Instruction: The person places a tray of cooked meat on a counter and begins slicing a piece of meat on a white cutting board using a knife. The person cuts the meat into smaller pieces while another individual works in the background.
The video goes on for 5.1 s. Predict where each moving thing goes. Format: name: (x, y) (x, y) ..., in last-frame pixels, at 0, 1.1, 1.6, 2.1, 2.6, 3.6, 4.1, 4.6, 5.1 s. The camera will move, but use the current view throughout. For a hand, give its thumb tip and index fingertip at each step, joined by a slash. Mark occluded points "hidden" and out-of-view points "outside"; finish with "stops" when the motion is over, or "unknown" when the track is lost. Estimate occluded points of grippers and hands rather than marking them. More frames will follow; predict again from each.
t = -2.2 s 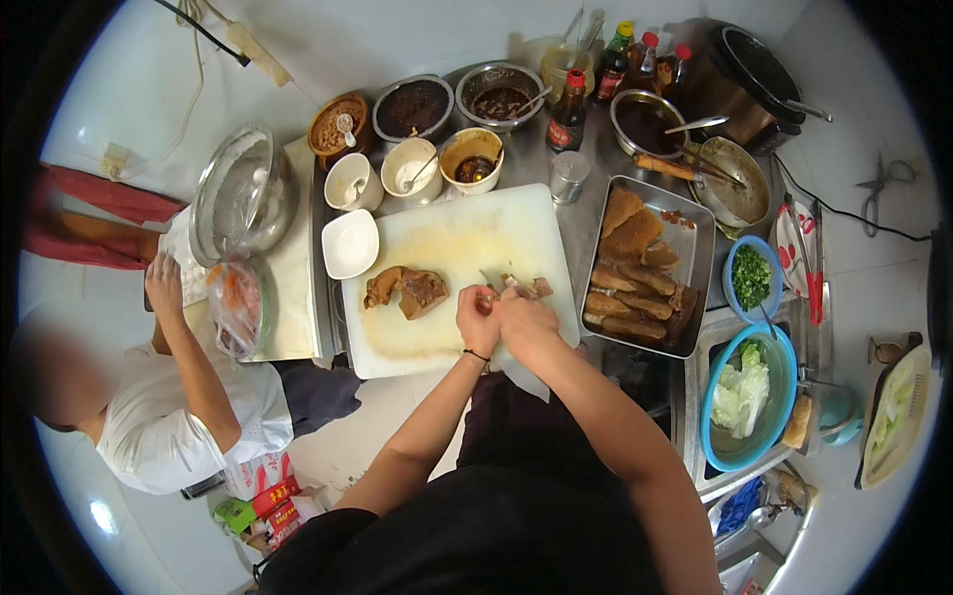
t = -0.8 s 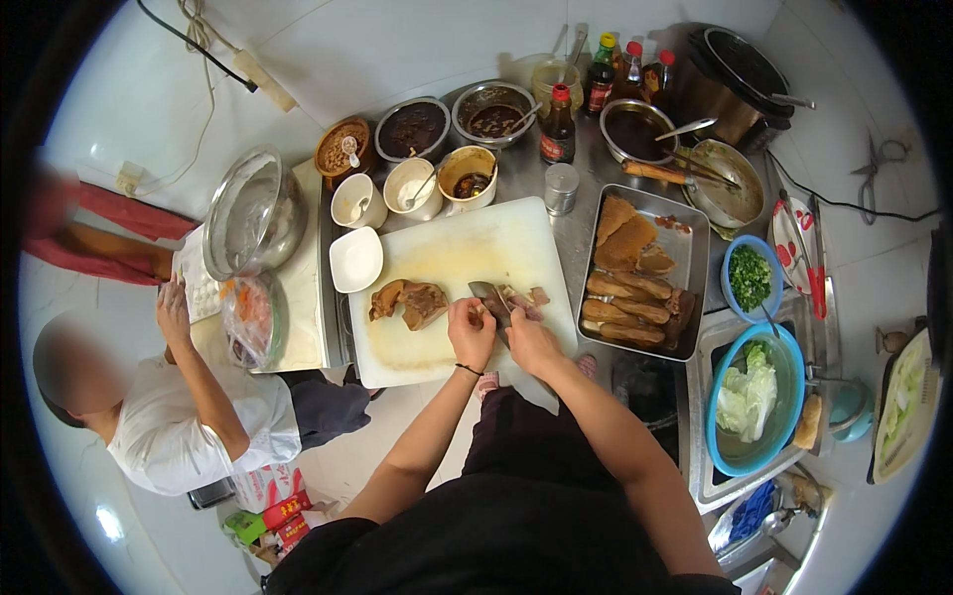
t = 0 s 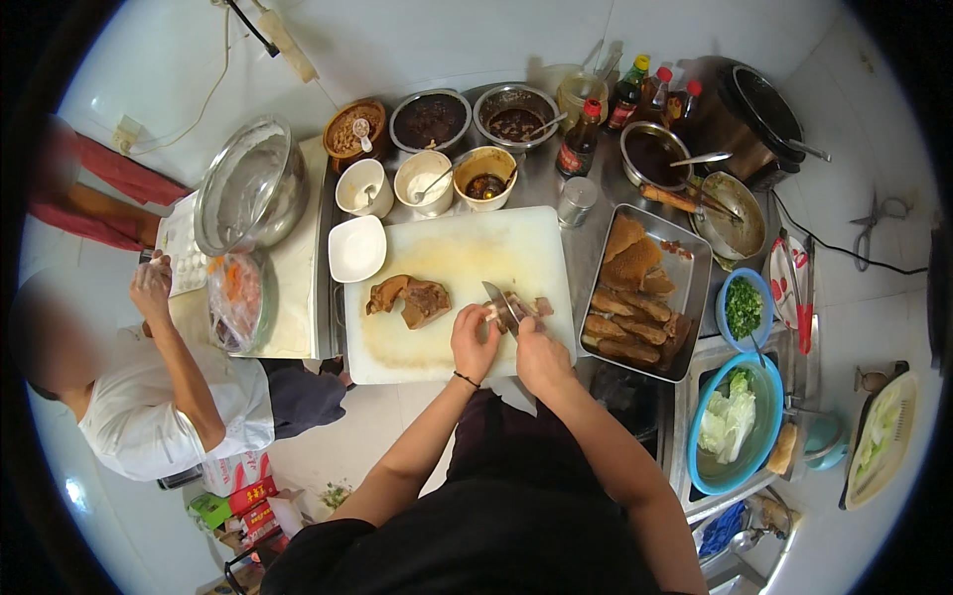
kitchen cleaver: (500, 303) (490, 300) (498, 303) (496, 304) (492, 303) (494, 300) (491, 306) (486, 302) (482, 297)
right hand: (527, 343)/(532, 334) (502, 330)/(512, 327) (521, 335)/(524, 325) (524, 339)/(526, 329) (519, 335)/(521, 322) (515, 330)/(519, 320) (520, 343)/(522, 331) (510, 337)/(512, 328) (503, 332)/(508, 328)

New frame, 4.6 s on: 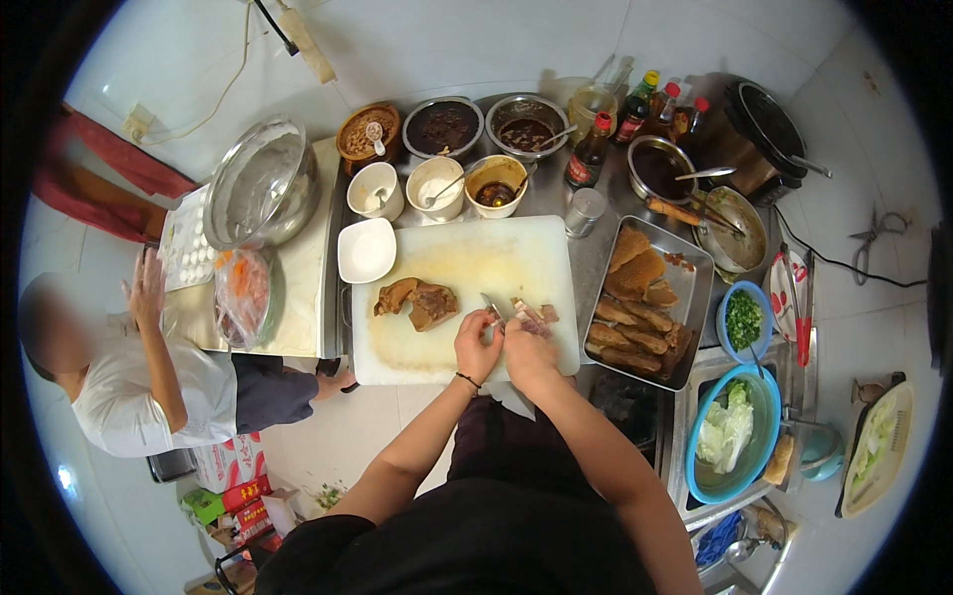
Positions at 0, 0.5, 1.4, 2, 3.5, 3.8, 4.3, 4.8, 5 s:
kitchen cleaver: (493, 308) (488, 303) (505, 310) (496, 305) (501, 318) (498, 315) (495, 313) (505, 324) (507, 329)
right hand: (515, 343)/(517, 334) (508, 338)/(514, 334) (525, 347)/(532, 338) (515, 335)/(518, 328) (527, 354)/(528, 342) (520, 350)/(523, 338) (508, 347)/(515, 337) (524, 357)/(525, 345) (529, 360)/(532, 349)

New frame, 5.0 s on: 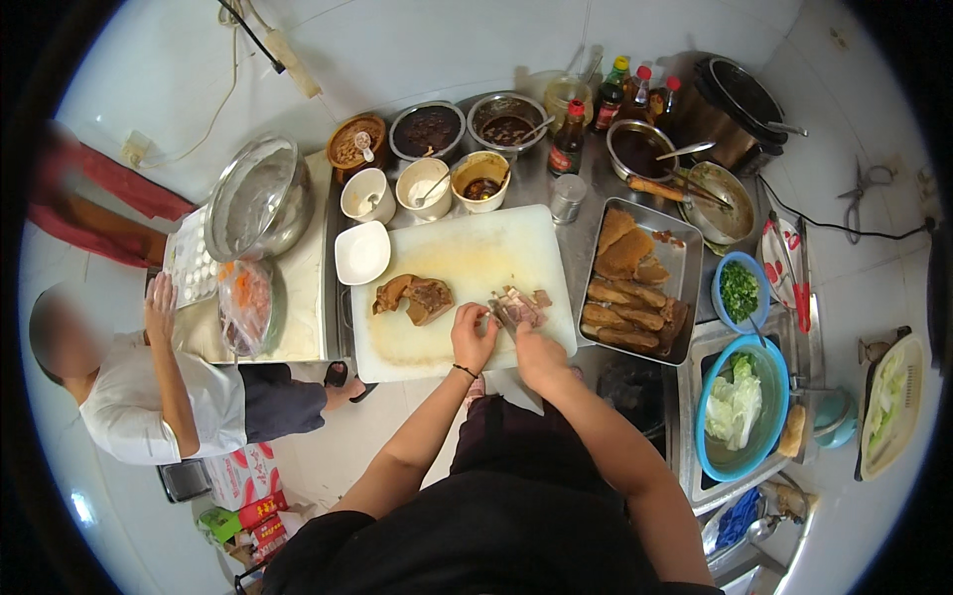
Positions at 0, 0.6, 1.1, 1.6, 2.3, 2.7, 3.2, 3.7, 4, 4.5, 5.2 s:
kitchen cleaver: (503, 317) (507, 320) (504, 323) (504, 313) (468, 310) (465, 311) (449, 310) (458, 307) (451, 309) (440, 297) (440, 288)
large chunk of cooked meat: (414, 297) (414, 297) (419, 298) (432, 314) (444, 313) stops
left hand: (492, 318)/(485, 309) (465, 341)/(462, 333) (400, 314)/(394, 278) (423, 320)/(409, 312) (436, 318)/(429, 311) stops
right hand: (528, 346)/(530, 336) (539, 348)/(536, 334) (538, 355)/(535, 342) (522, 356)/(531, 346) (474, 351)/(488, 345) (474, 351)/(486, 346) (459, 353)/(471, 350) (461, 352)/(473, 351) (455, 355)/(467, 349) (450, 338)/(462, 326) (450, 325)/(456, 320)

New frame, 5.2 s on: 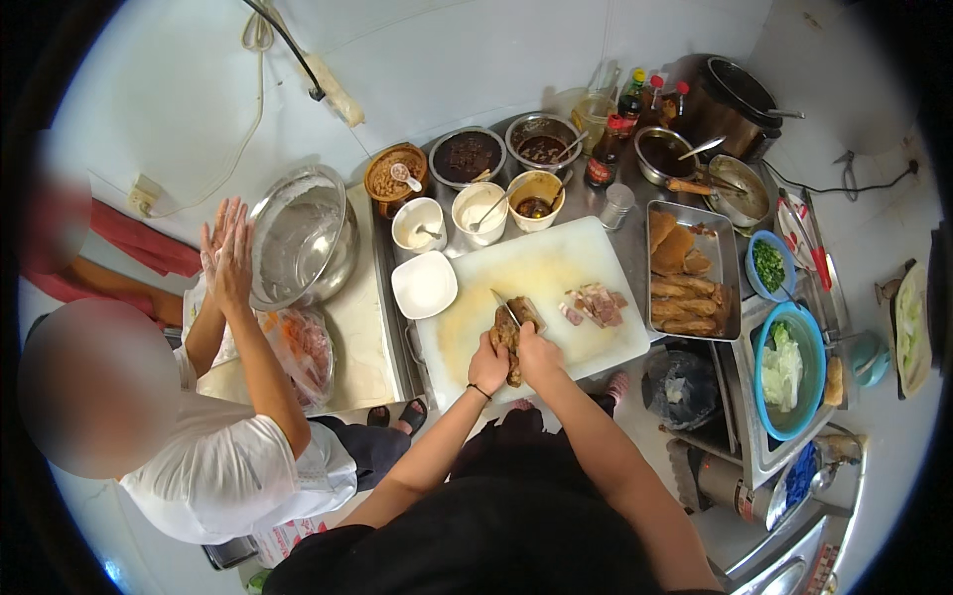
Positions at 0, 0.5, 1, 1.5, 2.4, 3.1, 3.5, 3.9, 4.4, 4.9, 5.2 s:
kitchen cleaver: (506, 309) (510, 312) (515, 322) (591, 319) (620, 301) (573, 328) (549, 315) (532, 328) (533, 325) (529, 315) (522, 310)
large chunk of cooked meat: (506, 336) (497, 334) (451, 340) (639, 244) (699, 248) stops
left hand: (501, 344)/(491, 334) (494, 333)/(493, 328) (447, 338)/(447, 332) (637, 245)/(635, 235) (518, 301)/(514, 292) (515, 345)/(504, 309) (521, 340)/(513, 310) (518, 335)/(511, 312) stops
right hand: (522, 345)/(527, 339) (523, 342)/(526, 335) (531, 355)/(536, 350) (594, 354)/(605, 340) (629, 339)/(639, 329) (590, 361)/(600, 352) (565, 360)/(571, 350) (550, 377)/(559, 360) (553, 363)/(557, 358) (546, 353)/(552, 348) (533, 342)/(542, 342)

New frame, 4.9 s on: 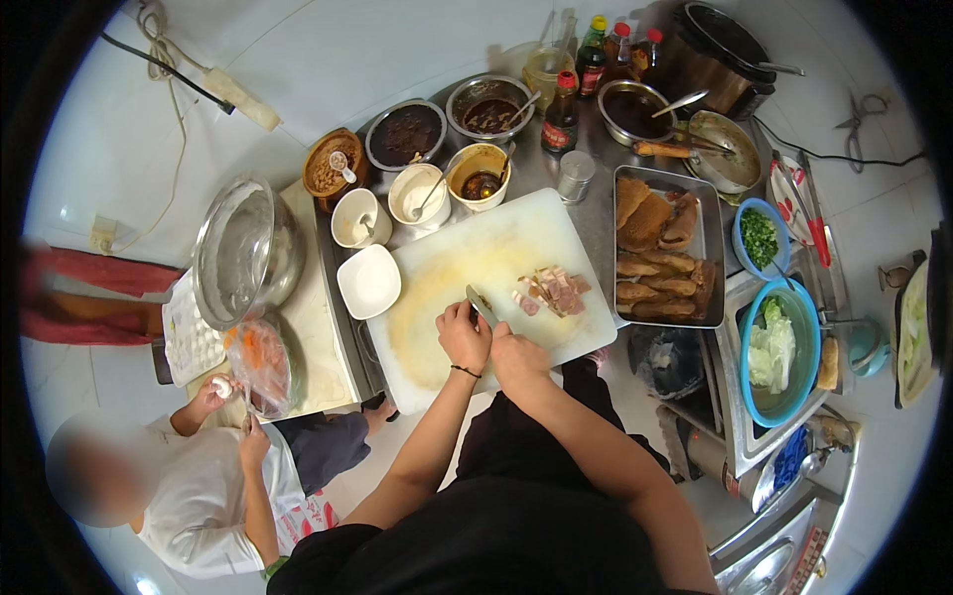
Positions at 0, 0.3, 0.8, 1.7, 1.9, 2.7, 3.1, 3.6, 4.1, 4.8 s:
kitchen cleaver: (482, 306) (475, 300) (492, 310) (474, 307) (467, 295) (479, 315) (469, 304) (490, 305) (475, 323) (467, 328)
small block of cooked meat: (475, 312) (473, 316) (475, 311) (469, 320) (464, 313) (467, 317) (462, 318) (464, 320) (458, 321) (455, 331)
left hand: (478, 319)/(470, 302) (477, 321)/(469, 304) (478, 315)/(468, 299) (474, 322)/(464, 306) (471, 318)/(462, 303) (472, 320)/(463, 308) (466, 320)/(457, 304) (470, 322)/(456, 308) (465, 326)/(455, 312) (463, 333)/(451, 319)
right hand: (502, 347)/(509, 341) (490, 334)/(500, 332) (511, 350)/(515, 343) (492, 343)/(498, 339) (489, 335)/(494, 330) (498, 352)/(502, 348) (486, 341)/(490, 335) (508, 346)/(510, 338) (498, 360)/(501, 353) (492, 364)/(495, 357)

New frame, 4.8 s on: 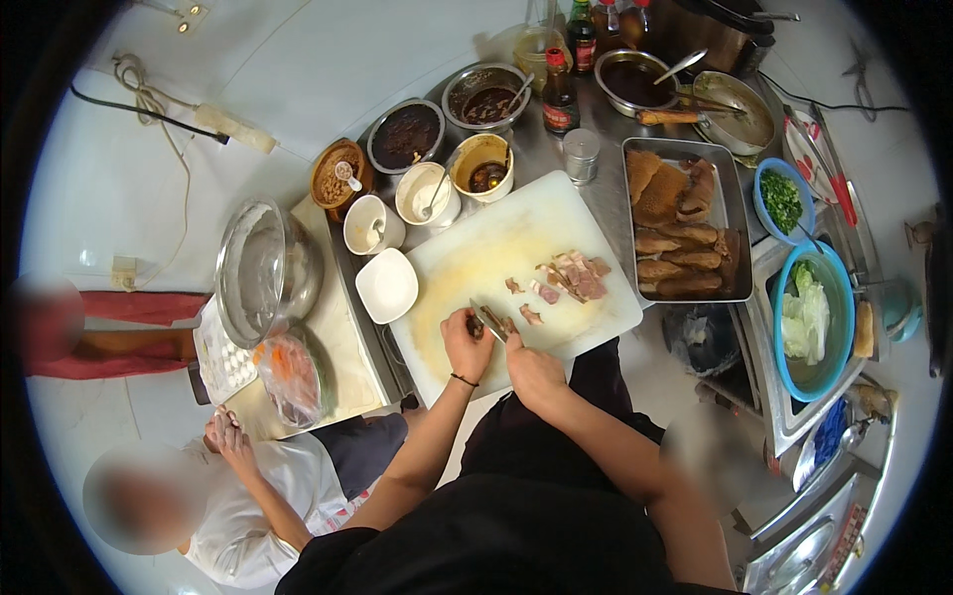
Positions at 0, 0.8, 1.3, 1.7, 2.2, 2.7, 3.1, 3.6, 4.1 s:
kitchen cleaver: (488, 321) (471, 298) (481, 310) (496, 319) (482, 318) (479, 317) (475, 311) (463, 292) (481, 316)
right hand: (517, 356)/(520, 349) (491, 335)/(498, 328) (505, 342)/(510, 331) (532, 356)/(533, 343) (519, 358)/(518, 348) (511, 354)/(512, 345) (497, 349)/(504, 344) (488, 328)/(491, 320) (517, 350)/(517, 340)

